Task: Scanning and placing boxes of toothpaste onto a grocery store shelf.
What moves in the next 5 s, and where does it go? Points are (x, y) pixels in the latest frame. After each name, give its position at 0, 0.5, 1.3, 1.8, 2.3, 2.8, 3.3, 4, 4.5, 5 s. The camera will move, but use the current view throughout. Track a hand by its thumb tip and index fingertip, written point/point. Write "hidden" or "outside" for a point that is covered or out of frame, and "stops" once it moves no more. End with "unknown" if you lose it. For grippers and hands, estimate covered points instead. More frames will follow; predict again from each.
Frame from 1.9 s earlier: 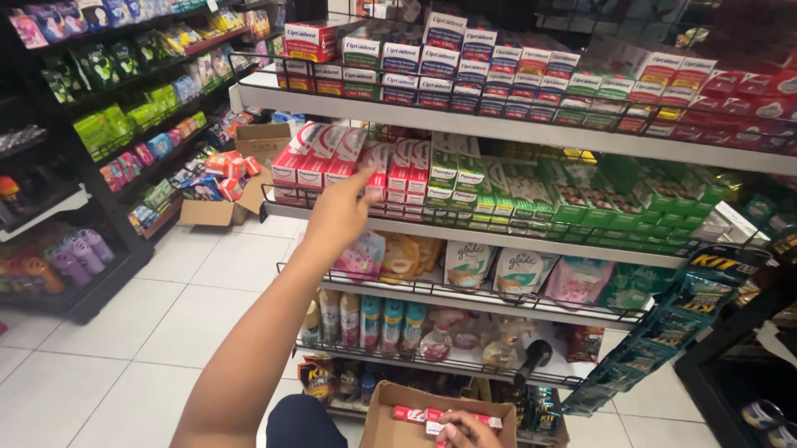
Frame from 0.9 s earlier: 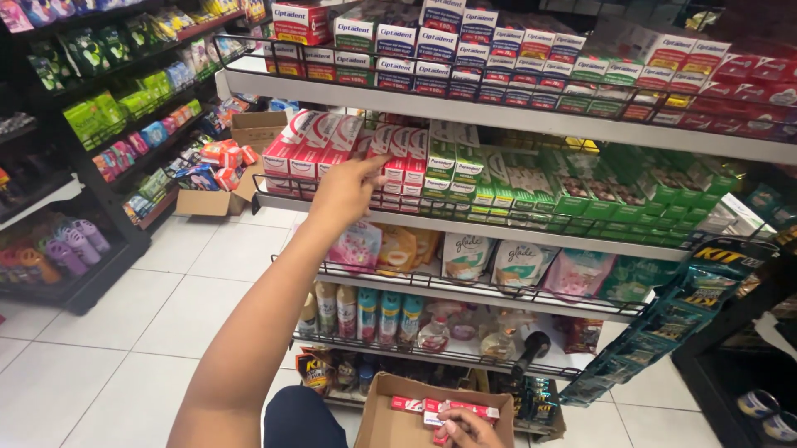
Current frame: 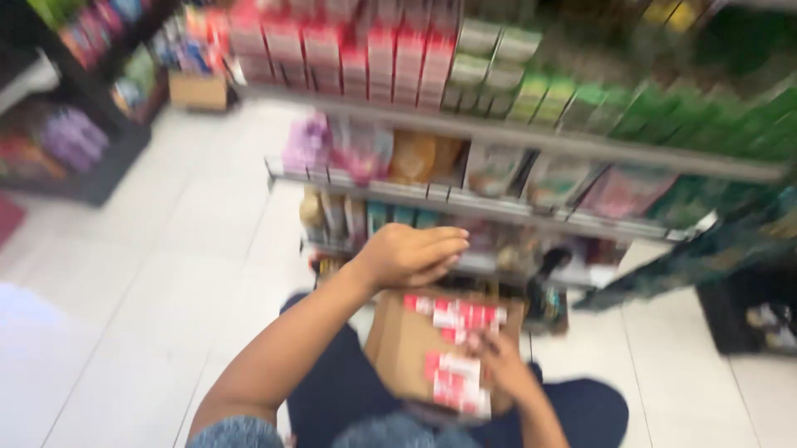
red and white toothpaste box: hidden (444, 368) (441, 372) (443, 341) (449, 337) (437, 325) (439, 323) (433, 322) (436, 330) (436, 331)
black handheld barcode scanner: (549, 269) (549, 269) (549, 269) (549, 269) (549, 269) (564, 277) (483, 367) (476, 352) stops
left hand: (452, 259)/(462, 245) (426, 374)/(428, 366) (414, 386)/(416, 380) (430, 332)/(434, 333) (451, 333)/(454, 332) (437, 315)/(442, 329) (440, 315)/(441, 324) (433, 311)/(440, 321) (435, 316)/(440, 326) (436, 317)/(441, 327)
right hand: (474, 343)/(469, 340) (460, 379)/(464, 376) (453, 379)/(461, 376) (448, 373)/(454, 354) (479, 355)/(473, 354) (550, 293)/(567, 298) (484, 383)/(495, 372) (478, 372)/(485, 353) stops

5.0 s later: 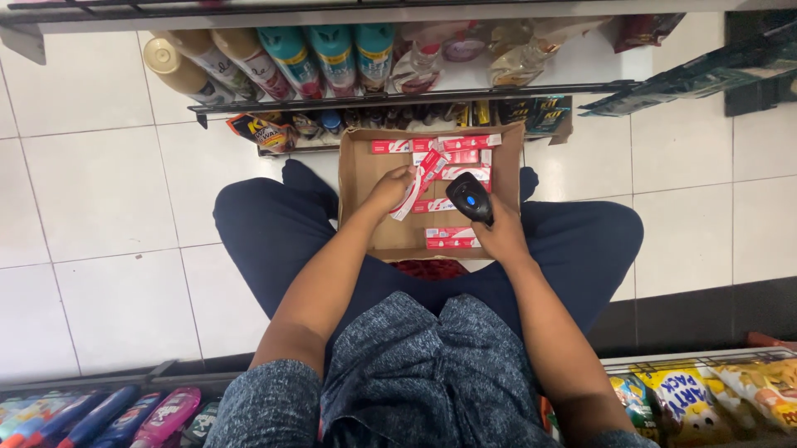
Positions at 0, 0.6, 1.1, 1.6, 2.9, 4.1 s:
red and white toothpaste box: (418, 184) (423, 188) (429, 187) (427, 214) hidden hidden
black handheld barcode scanner: (471, 200) (589, 117) (575, 73) (559, 65) stops
left hand: (414, 167)/(423, 174) (421, 184)/(424, 177) (426, 207)/(421, 179) (410, 213)/(431, 205) unknown
right hand: (477, 221)/(480, 203) (570, 136)/(574, 125) (569, 77)/(577, 77) (471, 199)/(468, 199) (473, 174)/(453, 146) (465, 148)/(448, 129)

